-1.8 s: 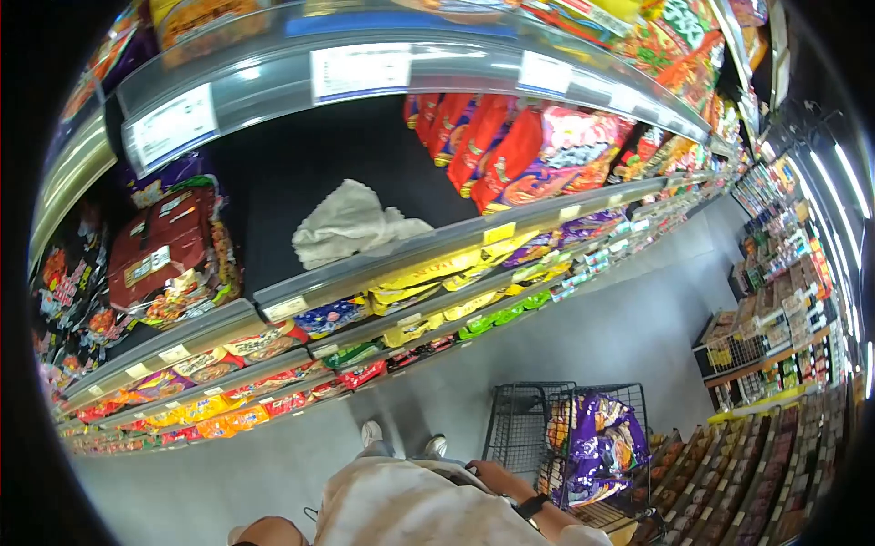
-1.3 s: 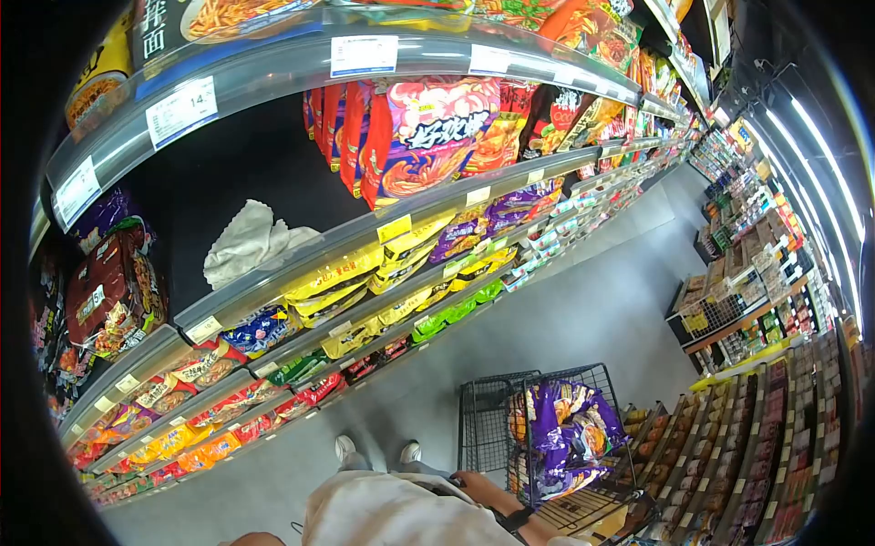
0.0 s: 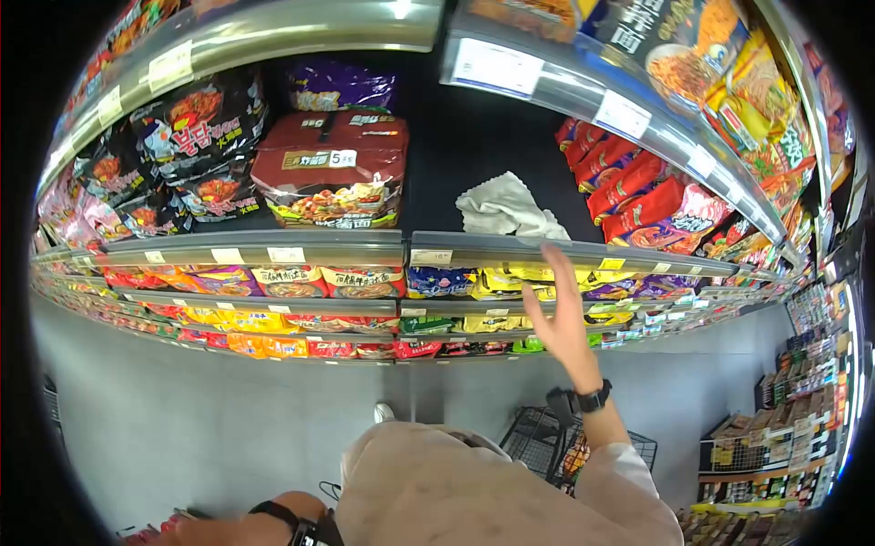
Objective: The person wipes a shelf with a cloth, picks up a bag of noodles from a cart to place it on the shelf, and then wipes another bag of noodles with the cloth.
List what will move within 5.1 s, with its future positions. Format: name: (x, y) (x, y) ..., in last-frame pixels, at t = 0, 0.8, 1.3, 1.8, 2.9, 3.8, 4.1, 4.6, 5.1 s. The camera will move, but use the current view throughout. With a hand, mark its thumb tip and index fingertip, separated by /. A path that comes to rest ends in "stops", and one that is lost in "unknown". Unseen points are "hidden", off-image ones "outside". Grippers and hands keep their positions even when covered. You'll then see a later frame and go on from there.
light gray cleaning cloth: (507, 210) (479, 197) (464, 190) hidden hidden (539, 221) (512, 186) (466, 206) (446, 184)

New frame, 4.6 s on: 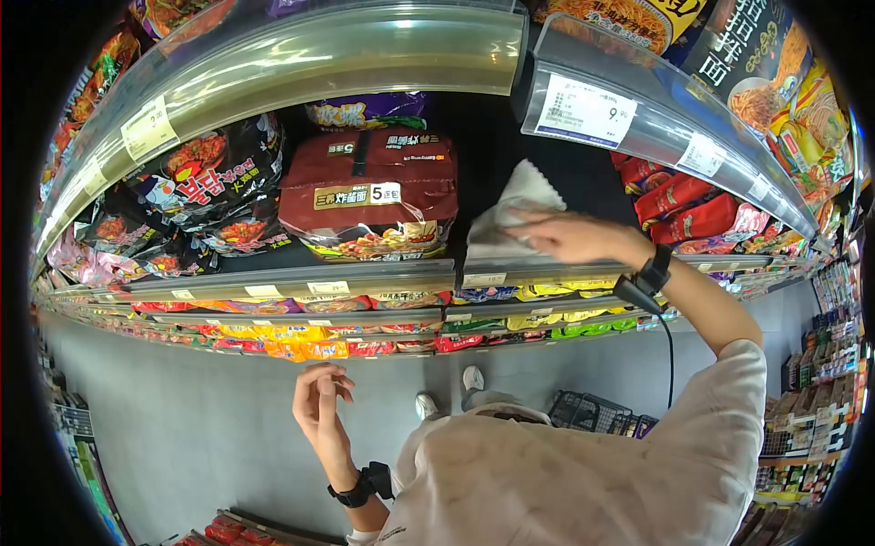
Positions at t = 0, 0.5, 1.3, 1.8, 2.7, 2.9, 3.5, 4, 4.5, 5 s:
light gray cleaning cloth: (514, 218) (491, 196) (536, 233) (591, 254) (600, 167) (566, 138) (562, 159) (653, 234) (523, 152) (561, 201)
left hand: (326, 380)/(333, 372) (303, 417)/(308, 408) (374, 390)/(379, 380) (575, 298)/(574, 241) (629, 194)/(595, 186) (588, 157)/(569, 153) (582, 144)/(583, 143) (656, 261)/(639, 247) (546, 144)/(539, 145) (537, 233)/(560, 215)
right hand: (533, 238)/(508, 229) (498, 221)/(475, 213) (541, 270)/(521, 237) (631, 418)/(644, 387) (663, 413)/(670, 394) (658, 418)/(666, 399) (643, 422)/(646, 406) (650, 415)/(653, 400) (643, 409)/(646, 393) (639, 397)/(641, 380)

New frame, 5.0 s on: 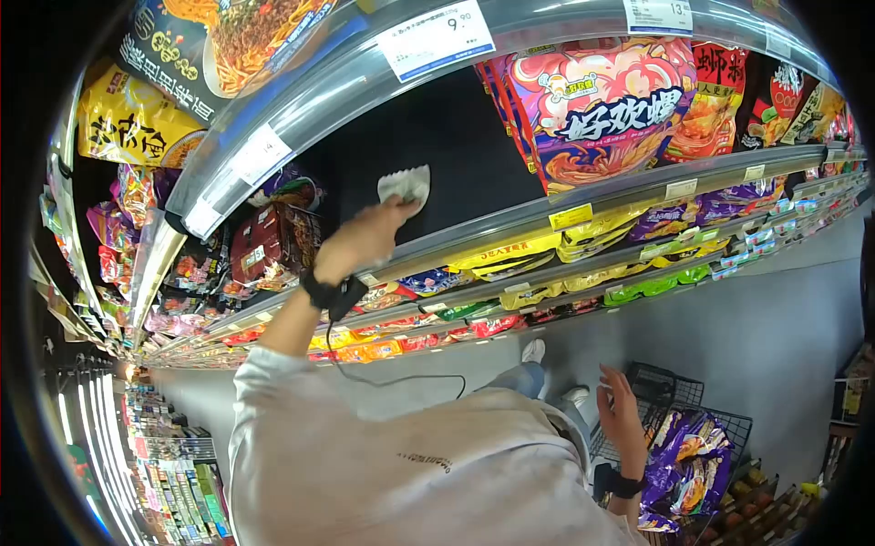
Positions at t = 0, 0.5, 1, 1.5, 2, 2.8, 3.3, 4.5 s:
light gray cleaning cloth: (405, 190) (410, 121) (467, 109) (474, 120) (482, 134) (428, 111) (407, 135) (487, 208)
left hand: (384, 230)/(420, 200) (398, 144)/(427, 124) (463, 119)/(478, 108) (480, 111)/(500, 100) (466, 163)/(502, 145) (425, 129)/(444, 114) (414, 130)/(439, 112) (466, 206)/(498, 198)
right hand: (601, 390)/(603, 367) (612, 397)/(618, 373) (614, 416)/(623, 395) (611, 433)/(622, 413) (622, 432)/(631, 411) (613, 421)/(621, 402) (599, 415)/(606, 395) (615, 414)/(617, 391)

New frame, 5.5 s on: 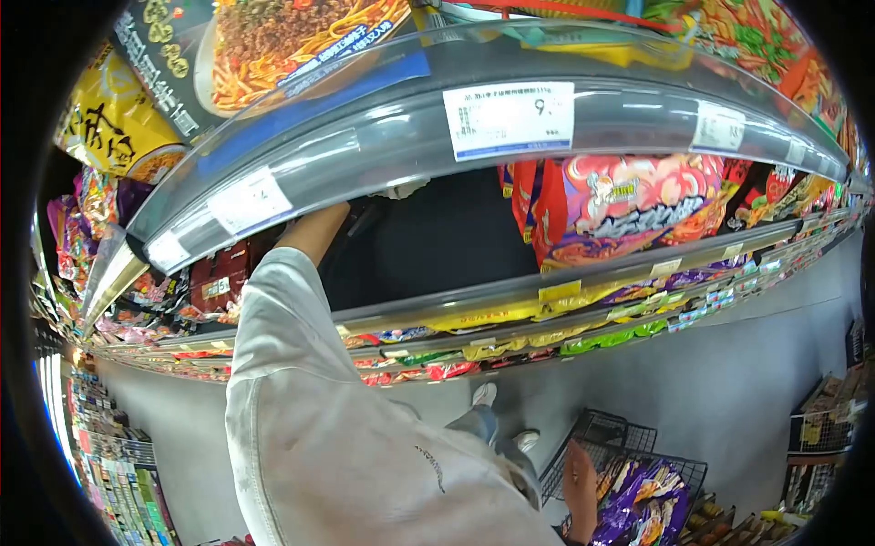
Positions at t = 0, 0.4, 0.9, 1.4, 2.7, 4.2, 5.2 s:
light gray cleaning cloth: (402, 190) (389, 216) (364, 222) (362, 211) hidden (444, 221) (360, 287)
left hand: (406, 171)/(410, 157) (400, 218)/(405, 194) (375, 230)/(369, 224) (366, 192)/(373, 179) (367, 152)/(375, 150) (406, 251)/(452, 245) (295, 431)/(296, 414)
right hand: (568, 459)/(572, 443) (569, 457)/(570, 442) (588, 441)/(588, 424) (581, 459)/(583, 443) (570, 456)/(576, 440) (577, 485)/(582, 470) (367, 307)/(383, 269)

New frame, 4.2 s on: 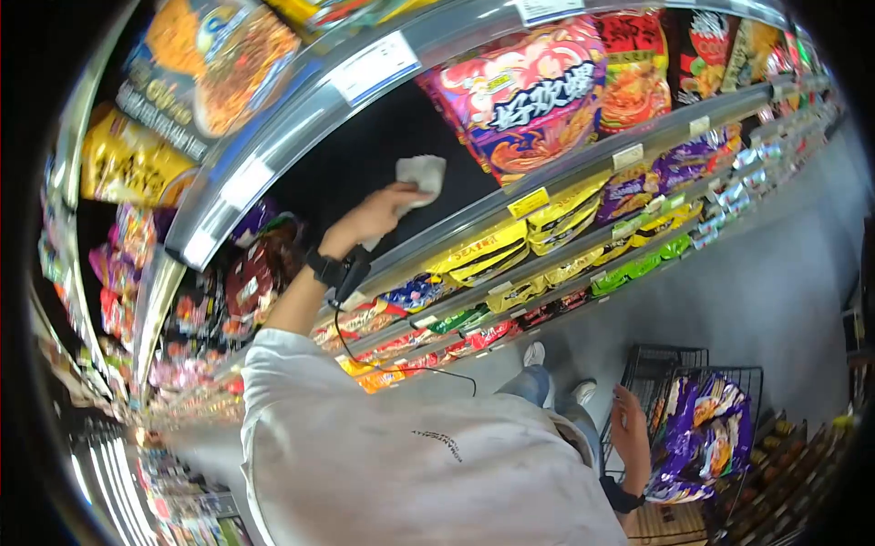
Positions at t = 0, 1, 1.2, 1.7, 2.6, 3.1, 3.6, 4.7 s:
light gray cleaning cloth: (418, 180) (357, 248) (353, 240) (337, 221) (361, 246) (351, 274) (375, 235) (413, 200)
left hand: (392, 213)/(428, 196) (336, 402)/(335, 385) (327, 406)/(326, 391) (334, 401)/(334, 387) (351, 383)/(353, 370) (353, 391)/(354, 378) (349, 394)/(350, 382) (359, 397)/(360, 386)
right hand: (616, 404)/(618, 386) (363, 259)/(372, 228) (350, 247)/(365, 226) (340, 240)/(337, 234) (363, 246)/(357, 254) (342, 274)/(337, 267) (378, 248)/(354, 252) (398, 227)/(382, 210)

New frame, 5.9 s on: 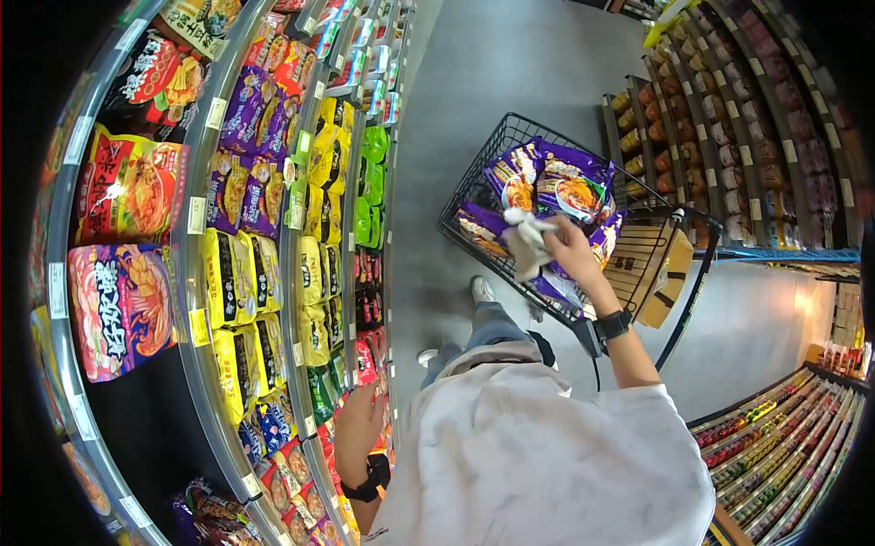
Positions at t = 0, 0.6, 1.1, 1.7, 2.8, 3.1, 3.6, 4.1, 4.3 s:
light gray cleaning cloth: (526, 244) (482, 193) (482, 193) hidden hidden hidden hidden hidden hidden
purple noodle bag: (574, 188) (572, 186) (565, 189) (457, 214) (205, 524) (176, 508) (170, 459) (176, 474) (181, 480)
left hand: (381, 401)/(376, 383) (391, 409)/(383, 393) (393, 384)/(386, 369) (350, 392)/(345, 376) (232, 513)/(231, 515) (203, 505)/(193, 509) outside outside outside
right hand: (544, 236)/(539, 226) (596, 181)/(625, 174) (586, 179)/(601, 178) (518, 189)/(519, 184) (244, 521)/(185, 496) (197, 479)/(150, 470) (172, 429)/(157, 430) (189, 442)/(161, 457) (192, 446)/(166, 466)

